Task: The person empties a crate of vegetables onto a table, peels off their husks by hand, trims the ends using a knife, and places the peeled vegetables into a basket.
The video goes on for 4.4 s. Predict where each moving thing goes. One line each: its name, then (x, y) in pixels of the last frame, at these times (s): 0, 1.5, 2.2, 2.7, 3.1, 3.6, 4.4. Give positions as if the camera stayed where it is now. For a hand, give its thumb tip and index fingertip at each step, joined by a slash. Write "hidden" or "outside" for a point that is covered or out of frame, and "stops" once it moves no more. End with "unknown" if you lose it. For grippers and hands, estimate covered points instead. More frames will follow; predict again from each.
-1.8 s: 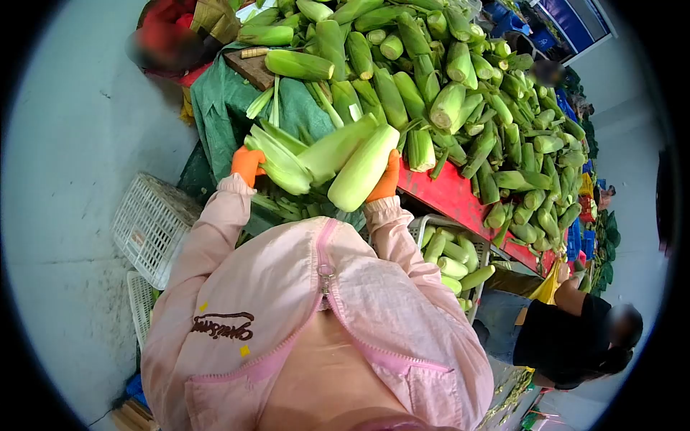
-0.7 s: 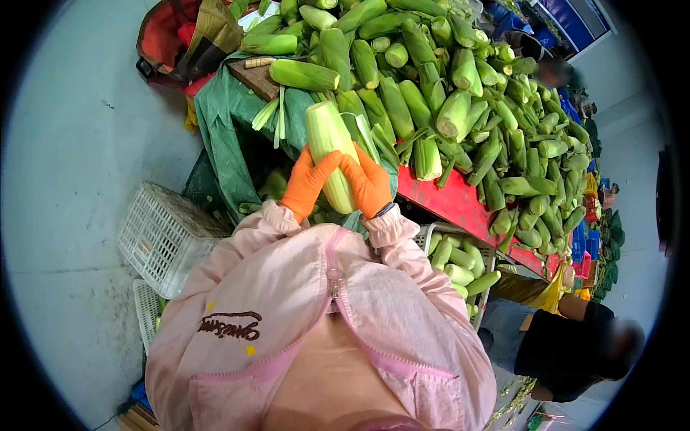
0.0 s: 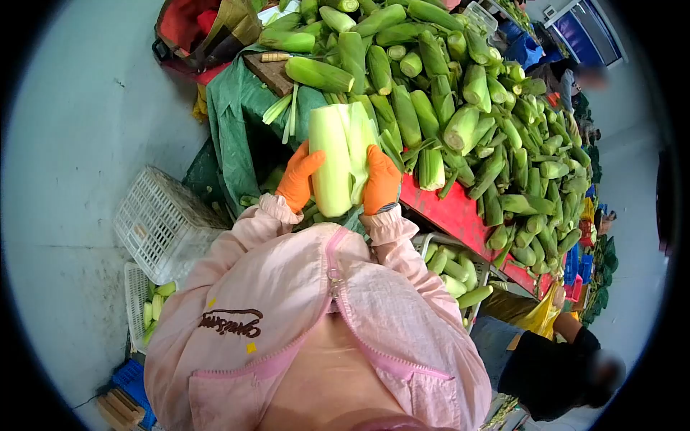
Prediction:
pale green corn cob: (331, 161) (288, 169) (280, 153) (266, 149) (296, 167) (252, 146) (310, 152)
left hand: (322, 154)/(332, 138) (297, 164)/(294, 139) (260, 130)/(280, 127) (252, 127)/(263, 115) (305, 157)/(300, 131) (221, 129)/(239, 120) (306, 135)/(310, 122)
right hand: (371, 147)/(358, 151) (301, 133)/(289, 126) (363, 138)/(342, 137) (309, 143)/(313, 115) (310, 122)/(295, 113) (387, 135)/(368, 142) (316, 189)/(339, 143)

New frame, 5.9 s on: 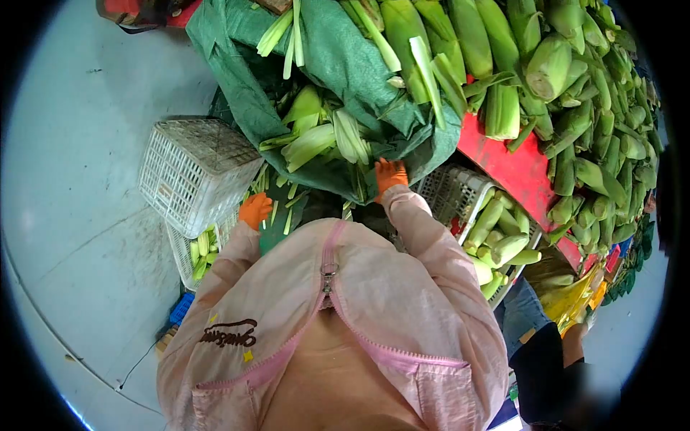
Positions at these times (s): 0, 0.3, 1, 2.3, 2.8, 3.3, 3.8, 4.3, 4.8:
green corn cob: outside outside outside (318, 123) (318, 152) (306, 132) (305, 153) (318, 160) (344, 140)
green woven sack: (323, 108) (331, 107) (340, 100) (168, 333) stops
left hand: (261, 193)/(265, 195) (262, 164)/(247, 166) (289, 148)/(286, 142) (267, 109)/(370, 131) (270, 122)/(302, 115) (261, 125)/(294, 117) (274, 119)/(311, 114) (287, 121)/(312, 135) (306, 139)/(360, 125)
right hand: (377, 191)/(381, 164) (401, 185)/(404, 187) (430, 211)/(432, 187) (390, 148)/(357, 77) (288, 232)/(262, 190) (317, 148)/(310, 143) (291, 235)/(248, 198) (284, 202)/(285, 182) (453, 56)/(387, 54)

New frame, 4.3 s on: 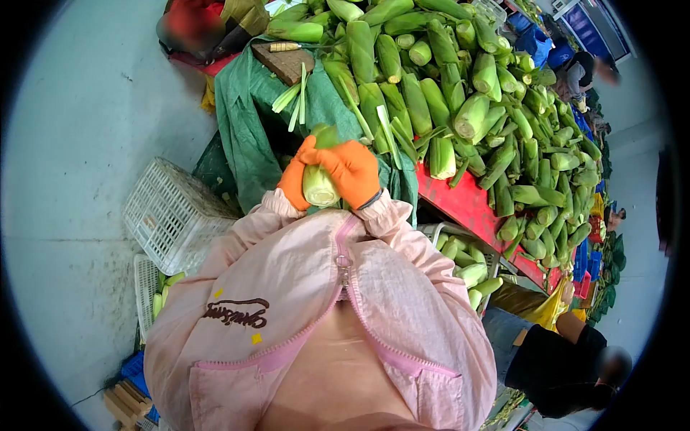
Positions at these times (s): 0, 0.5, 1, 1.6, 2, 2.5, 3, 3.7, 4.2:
green corn cob: (321, 170) (336, 163) (338, 146) (334, 156) (333, 157) (335, 157) (310, 142) (332, 156) (319, 155)
left hand: (309, 138)/(327, 142) (326, 141)/(353, 141) (335, 136)/(337, 116) (340, 146)/(334, 131) (344, 157)/(330, 127) (339, 135)/(341, 127) (299, 115)/(307, 114) (340, 143)/(329, 122) (322, 133)/(325, 126)
right hand: (315, 165)/(315, 157) (400, 95)/(373, 95) (341, 148)/(346, 135) (356, 142)/(350, 146) (354, 144)/(353, 145) (348, 153)/(345, 153) (352, 153)/(376, 132) (353, 147)/(353, 148) (369, 152)/(362, 140)

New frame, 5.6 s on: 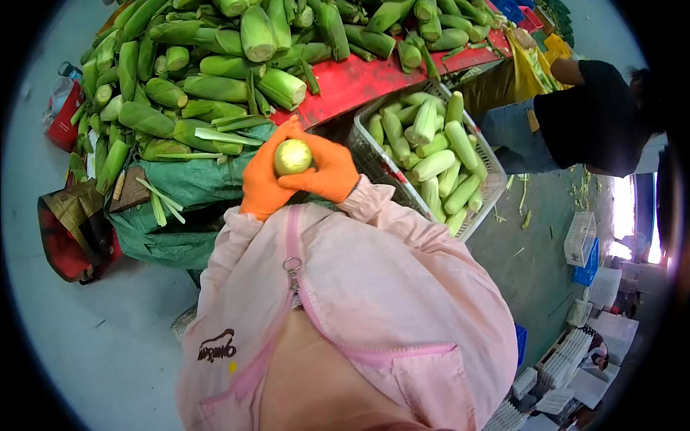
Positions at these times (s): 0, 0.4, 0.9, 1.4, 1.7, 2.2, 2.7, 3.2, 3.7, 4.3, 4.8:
green corn cob: (292, 158) (302, 148) (383, 159) (445, 166) (430, 116) hidden hidden hidden hidden hidden hidden
dark green corn cob: (371, 41) (371, 41) (371, 41) (371, 41) (371, 41) (366, 37) (369, 59) (233, 150) (211, 227) (214, 225) (200, 221)
left hand: (314, 167)/(290, 122) (318, 159)/(300, 115) (330, 171)/(327, 128) unknown
right hand: (285, 183)/(287, 134) (295, 173)/(299, 118) (387, 155)/(395, 138) (441, 171)/(449, 165) (421, 129)/(419, 123) (372, 41)/(382, 25) (369, 64)/(372, 68) (264, 172)/(247, 128) (197, 247)/(179, 239) (165, 160)/(175, 166) (185, 236)/(191, 225)

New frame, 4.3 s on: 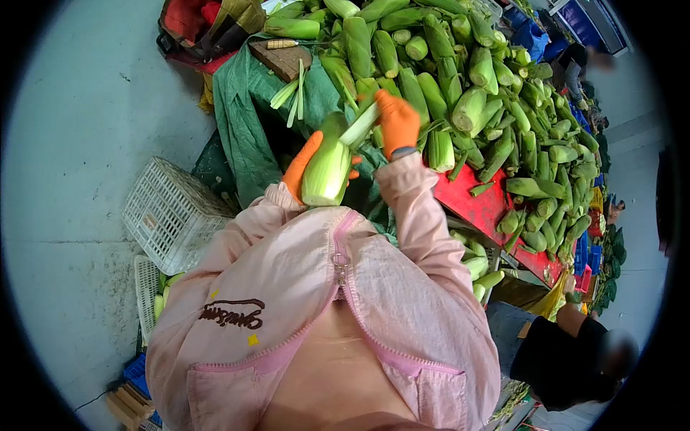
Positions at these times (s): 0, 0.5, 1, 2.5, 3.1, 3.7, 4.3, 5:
dark green corn cob: (328, 162) (324, 146) (330, 148) (323, 149) (340, 140) (270, 167) (200, 212) (224, 191)
wooden-handled knife: (291, 43) (291, 43) (291, 43) (291, 43) (291, 43) (291, 43) (289, 43) (306, 39)
left hand: (312, 133)/(347, 143) (314, 129)/(326, 124) (335, 135)/(331, 126) (331, 146)/(327, 128) (350, 162)/(341, 122) (271, 163)/(273, 137) (191, 200)/(189, 189) (221, 180)/(218, 165)
right hand: (382, 95)/(375, 105) (332, 144)/(325, 141) (347, 144)/(341, 147) (409, 115)/(414, 115) (342, 148)/(350, 97) (306, 86)/(303, 68) (271, 37)/(279, 41) (276, 49)/(287, 54)

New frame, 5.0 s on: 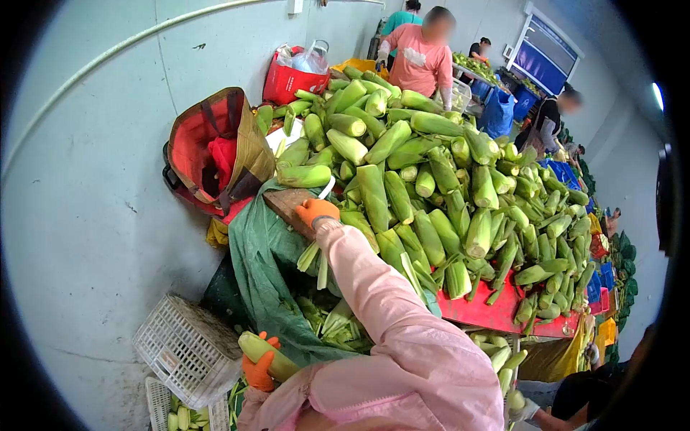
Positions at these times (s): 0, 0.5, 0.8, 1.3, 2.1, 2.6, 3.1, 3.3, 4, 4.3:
dark green corn cob: (268, 357) (324, 334) (355, 329) (368, 342) (373, 345) (373, 345) (372, 346) (372, 348) (368, 343) (360, 352)
wooden-handled knife: (323, 193) (376, 285) (402, 309) (384, 325) (382, 349) (387, 342) (379, 346) (382, 345) (375, 343) (375, 347)
left hand: (270, 354)/(259, 335) (332, 335)/(323, 312) (369, 334)/(359, 310) (382, 342)/(371, 316) (391, 355)/(371, 335) (382, 357)/(365, 336) (386, 360)/(370, 343) (384, 360)/(365, 341) (381, 354)/(356, 338) (374, 358)/(371, 343)
right hand: (297, 207)/(306, 210) (374, 300)/(360, 282) (400, 309)/(389, 314) (399, 340)/(399, 327) (396, 350)/(394, 342) (399, 348)/(394, 339) (394, 353)/(392, 344) (395, 353)/(391, 343) (390, 349)/(387, 339) (387, 353)/(384, 343)

